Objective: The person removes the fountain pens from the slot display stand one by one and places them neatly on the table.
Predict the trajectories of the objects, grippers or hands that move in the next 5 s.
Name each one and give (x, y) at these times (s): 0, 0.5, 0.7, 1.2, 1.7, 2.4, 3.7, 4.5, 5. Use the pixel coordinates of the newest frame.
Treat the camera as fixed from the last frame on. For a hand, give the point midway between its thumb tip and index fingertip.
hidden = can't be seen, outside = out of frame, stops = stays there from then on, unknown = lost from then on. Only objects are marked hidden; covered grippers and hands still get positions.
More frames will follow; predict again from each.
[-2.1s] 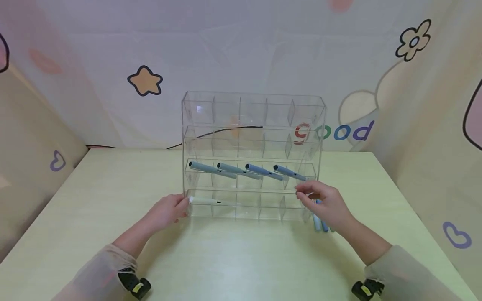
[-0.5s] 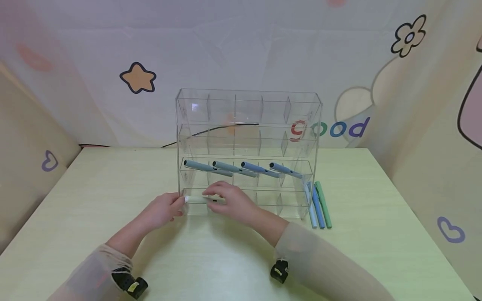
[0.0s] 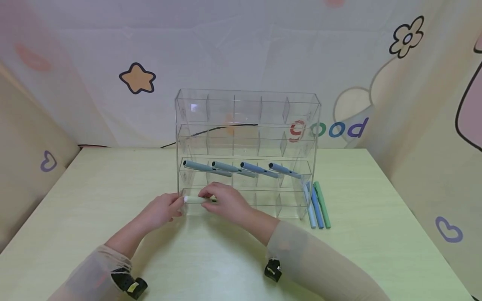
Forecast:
white fountain pen: (205, 201) (210, 195) (212, 194) (219, 190) (232, 183) (259, 178) (306, 183) (327, 188) (335, 199)
right hand: (206, 198) (211, 193) (215, 192) (222, 189) (235, 184) (260, 181) (304, 182) (322, 179) (327, 184)

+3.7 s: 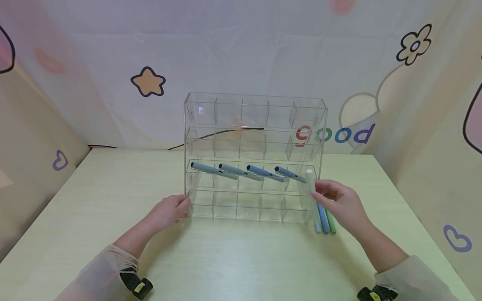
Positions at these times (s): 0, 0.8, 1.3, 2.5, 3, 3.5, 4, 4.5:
white fountain pen: (312, 187) (333, 193) (340, 203) (343, 211) (338, 209) stops
right hand: (309, 186) (327, 184) (332, 189) (334, 196) stops

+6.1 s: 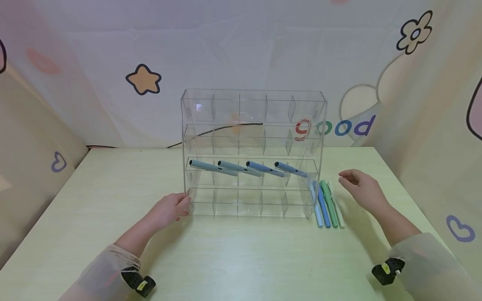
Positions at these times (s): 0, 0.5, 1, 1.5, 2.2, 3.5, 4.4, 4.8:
dark blue fountain pen: (291, 170) (291, 170) (291, 170) (291, 170) (293, 169) (315, 151) (354, 169) (354, 180)
right hand: (335, 175) (329, 168) (317, 166) (292, 168) (287, 168) (315, 149) (348, 158) (349, 167)

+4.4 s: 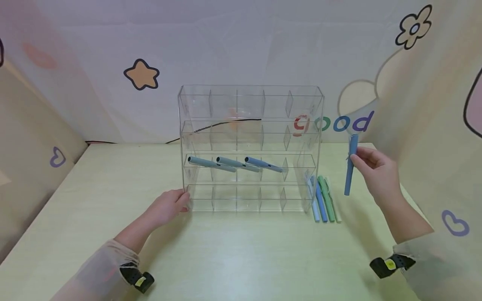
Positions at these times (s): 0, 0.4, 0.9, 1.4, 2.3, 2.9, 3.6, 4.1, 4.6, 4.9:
dark blue fountain pen: (351, 165) (351, 175) (348, 192) (344, 201) (341, 199) (346, 199) (341, 198) (338, 193) stops
right hand: (345, 153) (346, 163) (340, 175) (335, 186) (333, 185) (336, 185) (331, 184) (335, 171) (324, 159) (311, 157)

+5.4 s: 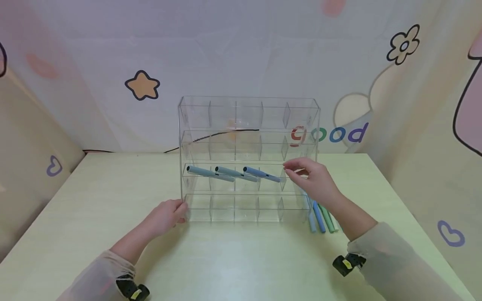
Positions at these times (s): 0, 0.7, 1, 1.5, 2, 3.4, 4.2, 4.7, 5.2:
blue fountain pen: (262, 174) (260, 174) (260, 174) (261, 164) (274, 157) (345, 181) (349, 205) stops
right hand: (284, 168) (260, 174) (258, 173) (262, 167) (274, 158) (341, 170) (341, 190) (340, 195) (339, 195)

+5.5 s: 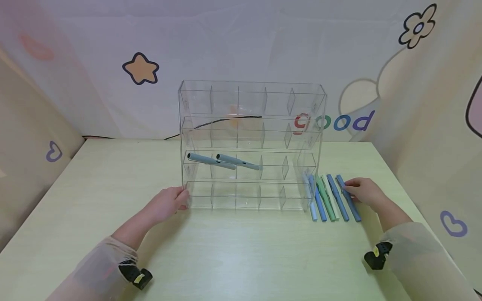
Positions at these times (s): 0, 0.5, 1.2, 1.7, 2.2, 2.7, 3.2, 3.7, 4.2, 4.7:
right hand: (340, 184) (336, 183) (337, 182) (342, 175) (337, 163) (324, 155) (302, 154) (282, 152) (273, 154) (268, 154)

